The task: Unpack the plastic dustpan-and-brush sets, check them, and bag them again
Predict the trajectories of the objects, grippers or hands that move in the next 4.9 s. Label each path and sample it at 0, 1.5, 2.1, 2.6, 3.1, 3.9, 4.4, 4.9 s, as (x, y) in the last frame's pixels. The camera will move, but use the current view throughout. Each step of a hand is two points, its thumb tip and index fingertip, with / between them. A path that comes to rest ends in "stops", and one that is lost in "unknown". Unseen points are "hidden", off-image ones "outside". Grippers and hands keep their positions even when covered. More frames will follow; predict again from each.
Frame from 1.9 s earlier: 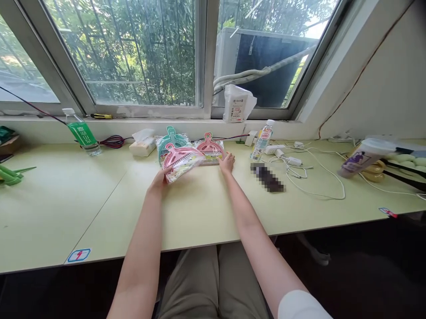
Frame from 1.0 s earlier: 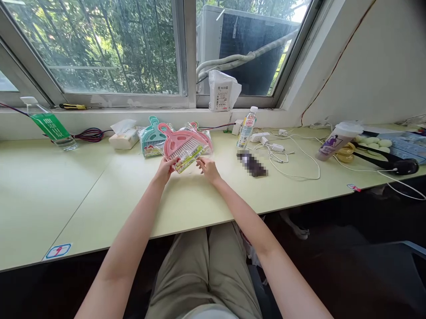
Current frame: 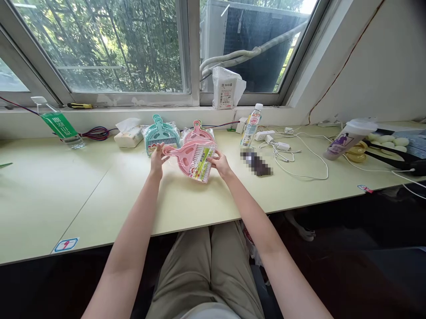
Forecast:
pink plastic dustpan: (192, 159) (202, 173) (199, 179) (198, 178) (194, 166) (193, 175) (214, 176) (213, 177)
pink brush with white bristles: (193, 159) (202, 172) (200, 177) (199, 176) (224, 160) (231, 172) (217, 175) (214, 176)
clear plastic bag: (192, 160) (138, 167) stops
colorful paper label card: (203, 164) (244, 157) stops
left hand: (161, 143)/(168, 146) (193, 156)/(197, 162) (196, 157)/(200, 163) (193, 158)/(195, 166) (180, 156)/(184, 163) (175, 166)/(177, 170) (195, 169)/(199, 167) (195, 171)/(199, 170)
right hand: (203, 157)/(208, 151) (220, 147)/(214, 159) (203, 160)/(203, 167) (202, 159)/(203, 166) (219, 147)/(214, 158) (226, 166)/(231, 166) (212, 168)/(214, 168) (204, 171)/(206, 171)

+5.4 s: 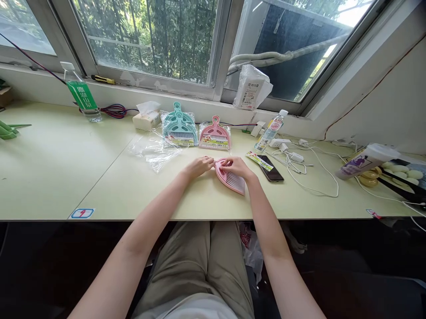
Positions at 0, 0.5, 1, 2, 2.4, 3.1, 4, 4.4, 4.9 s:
pink plastic dustpan: (229, 175) (224, 164) (214, 153) (216, 154) (212, 148) (216, 149) (217, 148) (214, 152) (213, 154)
pink brush with white bristles: (230, 175) (225, 165) (215, 154) (216, 155) (213, 148) (216, 149) (217, 147) (214, 151) (213, 153)
clear plastic bag: (153, 152) (153, 152) (153, 152) (153, 152) (153, 152) (153, 152) (153, 152) (162, 155) (175, 140)
colorful paper label card: (260, 161) (260, 161) (264, 163) (236, 159) (223, 157) (220, 159) (224, 155) (223, 156) (221, 158)
left hand: (209, 164)/(213, 165) (208, 150)/(211, 141) (210, 153)/(209, 149) (215, 151)/(213, 148) (212, 157)/(209, 147) (214, 161)/(212, 148) (188, 142)/(186, 139) (185, 154)/(188, 153) (185, 149)/(194, 138)
right hand: (220, 168)/(223, 168) (220, 158)/(222, 156) (245, 158)/(251, 152) unknown

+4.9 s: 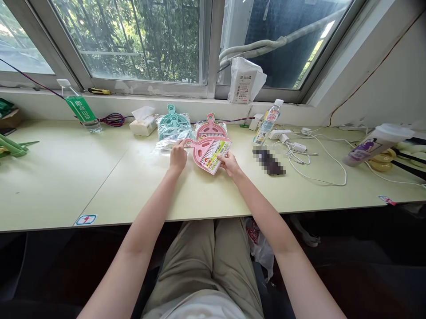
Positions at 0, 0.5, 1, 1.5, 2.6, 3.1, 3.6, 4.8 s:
pink plastic dustpan: (209, 152) (217, 147) (213, 148) (218, 143) (214, 141) (214, 141) (216, 139) (196, 152)
pink brush with white bristles: (209, 152) (217, 146) (213, 147) (218, 142) (214, 140) (214, 140) (216, 138) (197, 152)
clear plastic bag: (170, 143) (182, 138) (185, 133) (188, 125) (205, 127) (206, 131) (203, 133) (194, 148)
colorful paper label card: (216, 156) (224, 151) (219, 151) (224, 148) (221, 148) (221, 148) (222, 148) (209, 157)
left hand: (181, 150)/(188, 138) (189, 152)/(203, 141) (195, 148)/(204, 140) (190, 146)/(199, 138) (208, 152)/(209, 142) (205, 151)/(211, 148) (209, 148)/(214, 143) unknown
right hand: (215, 156)/(218, 152) (221, 151)/(224, 148) (218, 152)/(221, 148) (224, 149)/(227, 146) (220, 149)/(223, 147) (220, 148)/(224, 146) (222, 148)/(225, 146) (210, 157)/(208, 152)

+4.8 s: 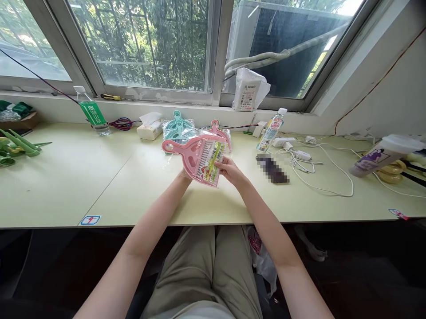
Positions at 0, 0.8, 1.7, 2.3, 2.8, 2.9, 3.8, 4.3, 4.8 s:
pink plastic dustpan: (200, 158) (218, 146) (213, 145) (215, 146) (205, 149) (208, 150) (215, 151) (214, 154) (220, 149)
pink brush with white bristles: (201, 158) (218, 145) (213, 144) (215, 145) (205, 147) (208, 148) (215, 149) (214, 152) (220, 147)
clear plastic bag: (198, 154) (217, 147) (210, 147) (215, 149) (205, 151) (207, 152) (216, 154) (214, 156) (220, 153)
colorful paper label card: (213, 163) (223, 155) (220, 154) (221, 154) (210, 155) (211, 156) (220, 162) (216, 161) (224, 160)
right hand: (213, 163)/(212, 158) (223, 154)/(225, 151) (221, 155)/(223, 151) (224, 152)/(221, 153) (230, 156)/(229, 143) (229, 155)/(228, 149) (235, 152)/(237, 148) (230, 157)/(231, 148) (237, 157)/(239, 153)

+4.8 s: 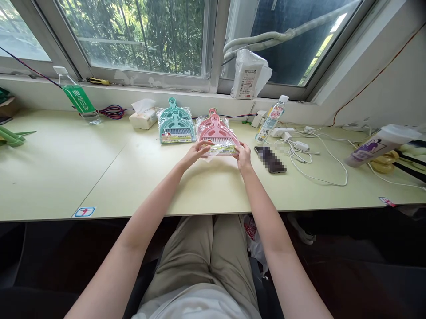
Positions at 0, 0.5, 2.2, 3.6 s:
pink plastic dustpan: (218, 138) (217, 138) (213, 143) (214, 124)
pink brush with white bristles: (218, 136) (217, 136) (213, 142) (214, 123)
clear plastic bag: (218, 143) (217, 142) (213, 146) (213, 126)
colorful paper label card: (222, 150) (220, 150) (213, 153) (213, 134)
left hand: (213, 150)/(214, 143) (216, 160)/(215, 146) unknown
right hand: (235, 147)/(237, 143) (234, 147)/(237, 145) (223, 152)/(232, 141) (222, 134)/(229, 128)

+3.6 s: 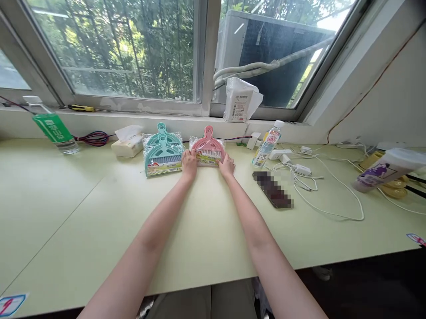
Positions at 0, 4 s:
left hand: (195, 157)/(195, 152) (170, 180)/(175, 163)
right hand: (217, 160)/(224, 152) (209, 173)/(203, 164)

